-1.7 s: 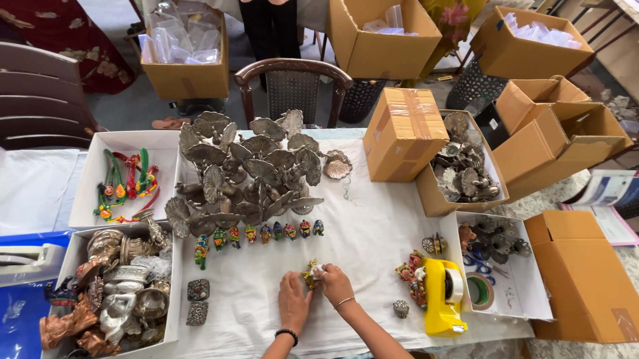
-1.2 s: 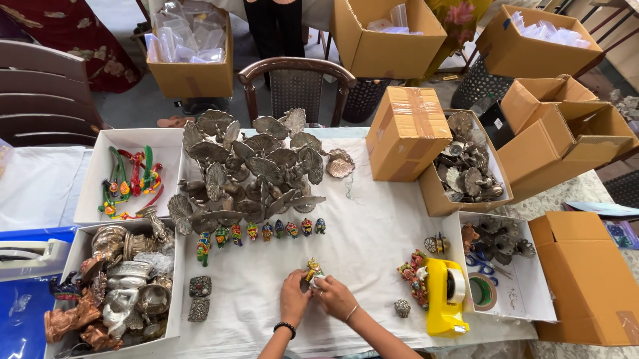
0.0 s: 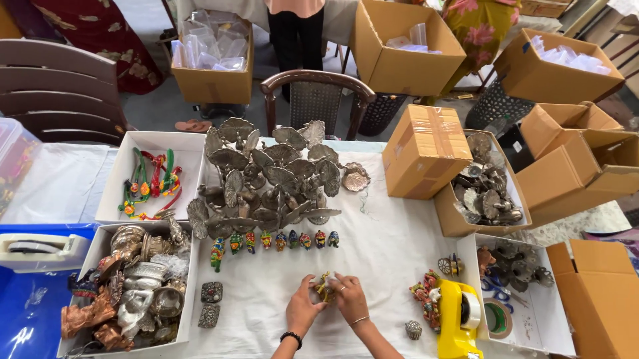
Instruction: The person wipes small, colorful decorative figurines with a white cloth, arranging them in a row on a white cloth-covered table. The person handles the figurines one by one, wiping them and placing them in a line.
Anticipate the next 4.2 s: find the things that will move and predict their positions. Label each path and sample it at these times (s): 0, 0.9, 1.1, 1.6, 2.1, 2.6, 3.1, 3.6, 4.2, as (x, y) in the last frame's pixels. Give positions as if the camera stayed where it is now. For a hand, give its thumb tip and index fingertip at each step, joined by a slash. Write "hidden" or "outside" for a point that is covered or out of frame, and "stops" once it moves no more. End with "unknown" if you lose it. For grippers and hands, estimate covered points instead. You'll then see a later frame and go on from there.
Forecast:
white wiping cloth: (333, 282) (326, 280) (329, 284) (331, 280) (323, 283) (333, 285) (347, 292) (376, 304) (377, 304)
yellow and green figurine: (323, 286) (318, 286) (319, 286) (322, 283) (322, 278) (322, 290) (345, 290) (360, 261) (351, 240)
left hand: (326, 303)/(314, 275) (325, 298)/(313, 270) (326, 299)/(313, 271) (325, 301)/(313, 273) (323, 298)/(313, 273) (325, 296)/(308, 265) (341, 311)/(343, 283) (351, 258)/(357, 250) (343, 238)/(348, 236)
right hand: (330, 297)/(326, 288) (331, 296)/(323, 285) (336, 296)/(326, 288) (339, 296)/(326, 288) (330, 297)/(319, 290) (331, 294)/(325, 279) (353, 313)/(343, 299) (383, 301)/(376, 294) (384, 303)/(381, 295)

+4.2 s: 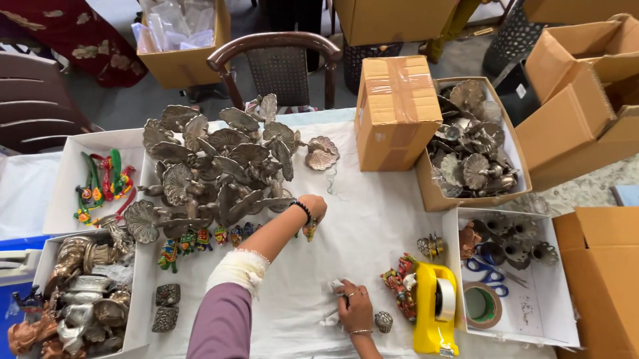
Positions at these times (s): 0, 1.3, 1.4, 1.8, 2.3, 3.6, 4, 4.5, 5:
white wiping cloth: (334, 298) (334, 299) (334, 298) (333, 298) (334, 298) (333, 299) (334, 294) (335, 281) (336, 280)
left hand: (304, 226)/(311, 223) (308, 229)/(317, 225) (308, 228)/(316, 224) (308, 217)/(317, 219) (314, 211)/(325, 211) (304, 218)/(315, 215) (315, 214)/(318, 214) (386, 281)/(399, 269) (389, 283)/(405, 263)

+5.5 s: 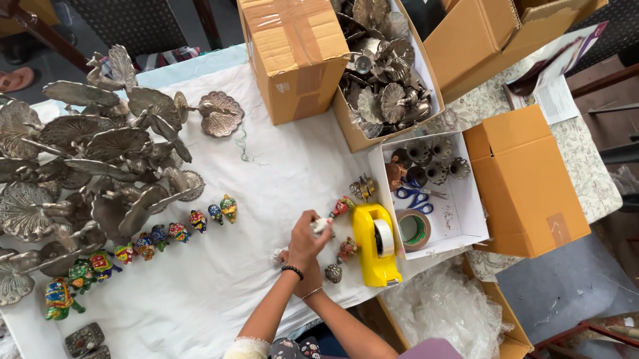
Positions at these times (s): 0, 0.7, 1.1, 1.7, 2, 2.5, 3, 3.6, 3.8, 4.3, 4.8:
white wiping cloth: (279, 256) (282, 265) (283, 249) (226, 253) (230, 228) (231, 231) (236, 250) (222, 274) (209, 283) (231, 270) (223, 293)
white figurine with red and yellow back: (321, 226) (210, 285) (237, 266) (227, 267) (221, 238) (221, 242) (232, 252) (224, 287) (223, 290) (221, 298) (219, 306)
left hand: (330, 226)/(320, 218) (198, 277)/(207, 266) (221, 261)/(233, 247) (213, 266)/(229, 256) (201, 275)/(225, 255) (190, 274)/(225, 252) (193, 271)/(226, 252) (227, 269)/(233, 260) (224, 263)/(234, 257) (226, 279)/(240, 273) (221, 279)/(236, 282)
right hand: (283, 260)/(283, 260) (287, 267)/(284, 256) (286, 251)/(283, 239) (228, 266)/(232, 247) (229, 228)/(236, 229) (230, 231)/(237, 230) (241, 244)/(245, 247) (216, 277)/(228, 275) (219, 297)/(213, 282) (231, 267)/(238, 269) (216, 289)/(224, 275)

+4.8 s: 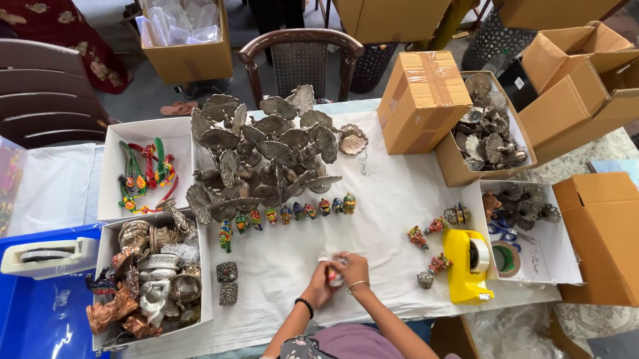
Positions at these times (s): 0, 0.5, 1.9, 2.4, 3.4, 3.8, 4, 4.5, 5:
white wiping cloth: (334, 266) hidden hidden (350, 263) (342, 259) (341, 279) (346, 280) (379, 227) (367, 213)
white figurine with red and yellow back: (332, 274) hidden hidden (347, 270) (339, 269) (342, 267) (343, 261) (370, 214) (359, 201)
left hand: (328, 259)/(339, 264) (304, 254)/(339, 255) (306, 254)/(338, 262) (347, 281)/(343, 262) (334, 269)/(335, 270) (334, 268)/(336, 271) (334, 266)/(336, 264) (325, 261)/(331, 255) (315, 253)/(327, 249)
right hand: (330, 260)/(336, 252) (319, 279)/(320, 270) (322, 242)/(329, 252) (359, 249)/(352, 249) (348, 250)/(342, 256) (335, 268)/(344, 266) (345, 269)/(344, 276) (370, 219)/(374, 225) (359, 206)/(368, 211)

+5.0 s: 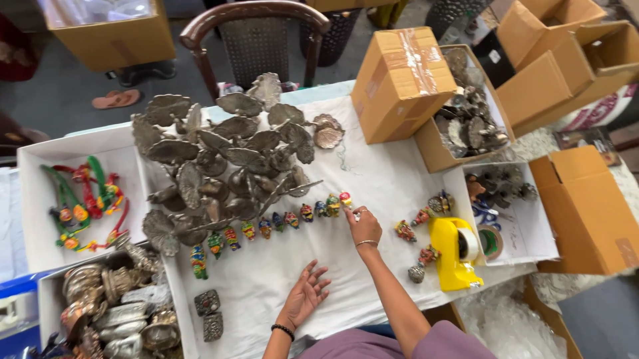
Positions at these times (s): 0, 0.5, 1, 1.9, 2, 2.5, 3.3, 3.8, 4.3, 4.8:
white wiping cloth: (356, 215) (344, 246) (330, 280) (330, 285) (334, 280) (337, 263) (336, 277) (312, 273) (322, 275) (312, 285)
reddish-brown painted figurine: (405, 231) (396, 230) (312, 288) (314, 290) (330, 291) (327, 280) (325, 287) (312, 291) (316, 293) (310, 287)
left hand: (306, 269)/(318, 262) (306, 267)/(319, 259) (311, 275)/(323, 270) (313, 300)/(310, 265) (325, 304)/(326, 263) (339, 288)/(331, 270) (343, 295)/(332, 274) (303, 280)/(314, 274) (300, 272)/(315, 276) (303, 273)/(317, 270)
right hand: (348, 209)/(357, 213) (387, 238)/(401, 233) (337, 285)/(335, 266) (340, 295)/(333, 284) (345, 287)/(338, 277) (342, 275)/(343, 265) (344, 281)/(333, 279) (325, 285)/(318, 278) (333, 289)/(326, 274) (318, 304)/(317, 291)

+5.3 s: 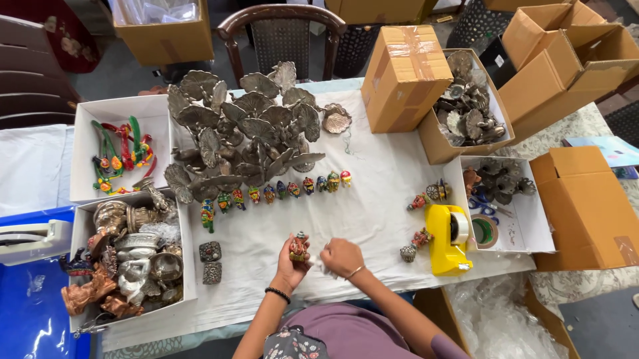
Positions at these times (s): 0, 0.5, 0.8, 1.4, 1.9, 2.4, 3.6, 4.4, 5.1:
white wiping cloth: (326, 258) (340, 221) (347, 202) (360, 168) (361, 169) hidden (316, 241) (337, 261) hidden
reddish-brown painted figurine: (299, 247) (354, 210) (365, 179) (360, 175) stops
small round silver ornament: (407, 253) (407, 253) (407, 253) (407, 253) (407, 253) (407, 253) (312, 236) (321, 243) (382, 181)
left hand: (288, 238)/(303, 238) (303, 238)/(312, 239) (301, 240)/(311, 241) (300, 241)/(312, 243) (300, 241)/(311, 242) (299, 242)/(310, 242) (299, 224)/(315, 228) (313, 225)/(320, 229) (299, 234)/(309, 236)
right hand: (318, 251)/(326, 257) (354, 204)/(366, 215) (362, 178)/(376, 177) (356, 174)/(369, 171) (361, 173)/(362, 166) (384, 219)/(387, 207) (313, 225)/(314, 221) (333, 232)/(330, 243) (375, 180)/(384, 174)

